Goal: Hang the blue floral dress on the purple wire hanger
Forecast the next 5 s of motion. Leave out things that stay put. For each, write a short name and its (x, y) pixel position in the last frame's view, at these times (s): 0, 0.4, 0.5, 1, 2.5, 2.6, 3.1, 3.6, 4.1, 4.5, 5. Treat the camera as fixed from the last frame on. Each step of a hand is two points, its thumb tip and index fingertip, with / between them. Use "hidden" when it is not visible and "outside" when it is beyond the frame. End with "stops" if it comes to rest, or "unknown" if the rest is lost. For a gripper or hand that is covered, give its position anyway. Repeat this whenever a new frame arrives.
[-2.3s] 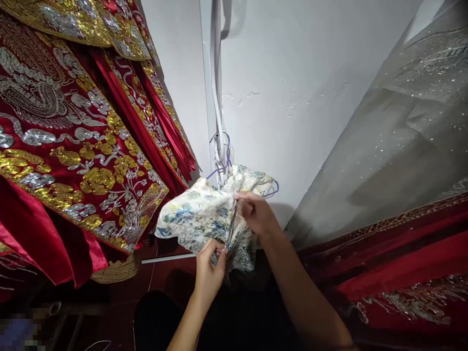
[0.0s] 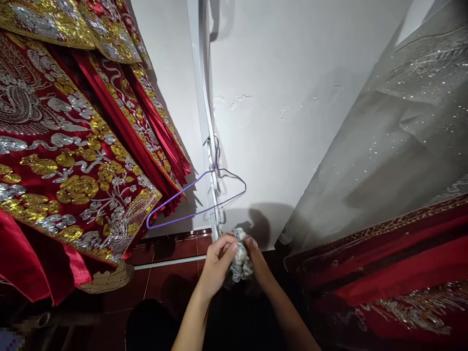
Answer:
blue floral dress: (240, 256) (229, 278) (224, 286) (213, 253) (251, 239) (239, 240) (247, 229) (201, 288) (204, 255) (228, 229) (223, 228)
purple wire hanger: (205, 193) (205, 193) (205, 193) (205, 193) (222, 176) (221, 177) (245, 160) (183, 248) (189, 195) (214, 176) (215, 183)
left hand: (238, 245)/(240, 249) (217, 245)/(211, 215) (204, 242)/(212, 223) (177, 248)/(182, 248) (182, 186)/(181, 189) (178, 189)/(174, 192) (198, 186)/(203, 180) (193, 251)/(197, 245) (175, 194)/(170, 179) (221, 244)/(225, 229) (220, 249)/(223, 251)

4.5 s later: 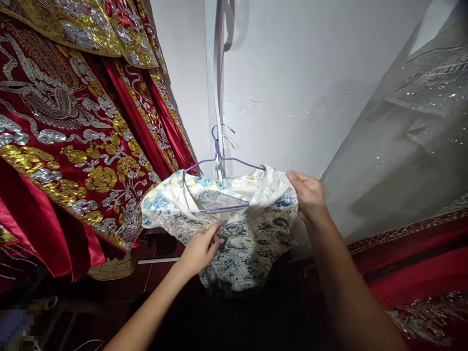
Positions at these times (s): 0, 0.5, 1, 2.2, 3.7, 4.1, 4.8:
blue floral dress: (230, 226) (225, 226) (225, 220) (228, 229) (206, 266) (234, 275) (224, 250)
purple wire hanger: (219, 175) (218, 189) stops
left hand: (223, 240)/(228, 227) (222, 246)/(224, 248) (228, 225)/(215, 228) (226, 214)/(221, 208) (228, 272)/(230, 273) (225, 281)/(231, 273) (198, 254)/(201, 256)
right hand: (288, 174)/(280, 179) (266, 239)/(266, 238) (225, 246)/(224, 252) (234, 189)/(233, 193) (215, 243)/(214, 257) (240, 280)/(242, 278) (243, 202)/(229, 190)

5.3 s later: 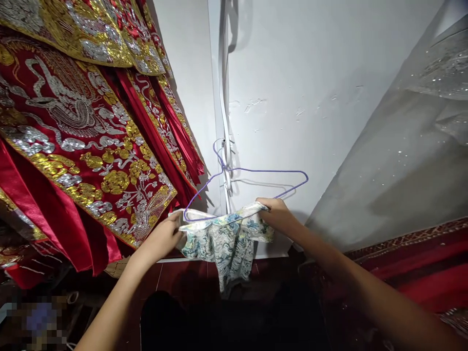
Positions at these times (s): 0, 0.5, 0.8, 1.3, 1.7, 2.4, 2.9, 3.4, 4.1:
blue floral dress: (227, 241) (237, 236) (246, 236) (245, 241) (247, 230) (206, 278) (224, 255) (240, 223) (243, 226)
purple wire hanger: (238, 190) (238, 184) (232, 181) (224, 178) (222, 168) (199, 225) (212, 210) (235, 173) (234, 183)
left hand: (185, 232)/(188, 234) (190, 199)/(200, 191) (189, 190)/(194, 188) (202, 191)/(201, 193) (195, 186)/(193, 185) (202, 237)/(201, 238) (195, 200)/(194, 190) (226, 234)/(228, 225) (238, 244)/(241, 242)
right hand: (261, 211)/(265, 216) (283, 207)/(284, 176) (296, 202)/(290, 200) unknown

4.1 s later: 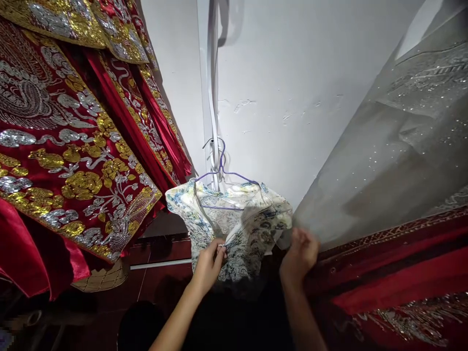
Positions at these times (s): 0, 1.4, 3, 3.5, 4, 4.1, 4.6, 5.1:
blue floral dress: (230, 229) (233, 250) (211, 247) (191, 276) (237, 301) (242, 309) (207, 267) (219, 248)
left hand: (225, 248)/(228, 246) (226, 201)/(215, 189) (183, 207)/(186, 201) (212, 256)/(214, 256) (215, 254)/(229, 256) (223, 276)/(224, 285) (176, 275)/(167, 287) (172, 217)/(178, 202)
right hand: (291, 232)/(294, 229) (230, 193)/(228, 200) (253, 247)/(258, 250) (228, 241)/(222, 261) unknown

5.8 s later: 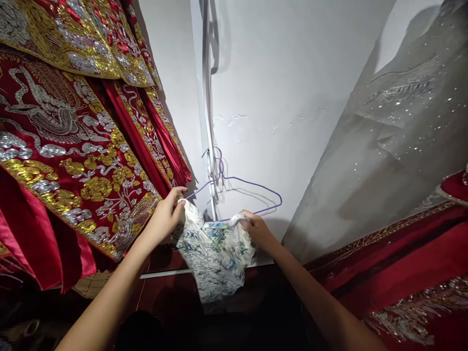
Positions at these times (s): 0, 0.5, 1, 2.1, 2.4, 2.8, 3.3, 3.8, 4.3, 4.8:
blue floral dress: (216, 252) (225, 242) (224, 237) (196, 287) (188, 273) (198, 272) (220, 231) (214, 227) (221, 239) (218, 232)
purple wire hanger: (227, 196) (219, 187) (213, 183) (177, 249) (184, 235) (182, 242) (188, 174) (203, 183) (206, 192) (207, 184)
left hand: (186, 203)/(189, 198) (180, 196)/(181, 201) (183, 189)/(181, 186) (186, 251)/(185, 250) (172, 246)/(174, 237) (174, 231)/(177, 213) (171, 233)/(174, 221) (219, 242)/(223, 243) (226, 269)/(231, 262) (221, 264)/(214, 261)
right hand: (243, 223)/(244, 225) (271, 205)/(271, 206) (255, 206)/(249, 205) (243, 243)/(235, 231) (239, 233)/(239, 221) (243, 239)/(241, 251) (259, 172)/(257, 178) (272, 185)/(265, 191) (277, 199)/(270, 200) (228, 278)/(228, 268)

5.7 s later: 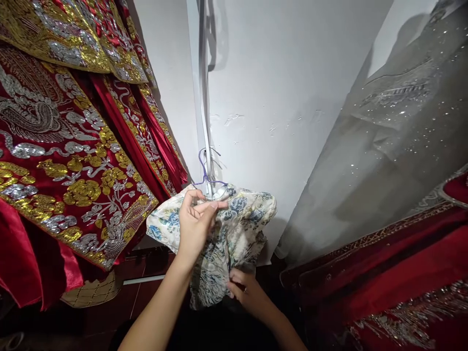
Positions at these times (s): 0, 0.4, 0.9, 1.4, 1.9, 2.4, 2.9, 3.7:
blue floral dress: (219, 234) (220, 243) (216, 240) (244, 247) (221, 266) (199, 289) (223, 292) (205, 273)
left hand: (218, 200)/(202, 200) (218, 213)/(205, 212) (220, 217)/(210, 219) (213, 232)/(212, 218) (174, 240)/(173, 239) (249, 323)/(246, 326) (209, 280)/(219, 286) (163, 277)/(165, 277)
right hand: (228, 281)/(228, 287) (227, 209)/(220, 201) (226, 206)/(221, 210) (332, 219)/(329, 218) (265, 248)/(262, 245) unknown

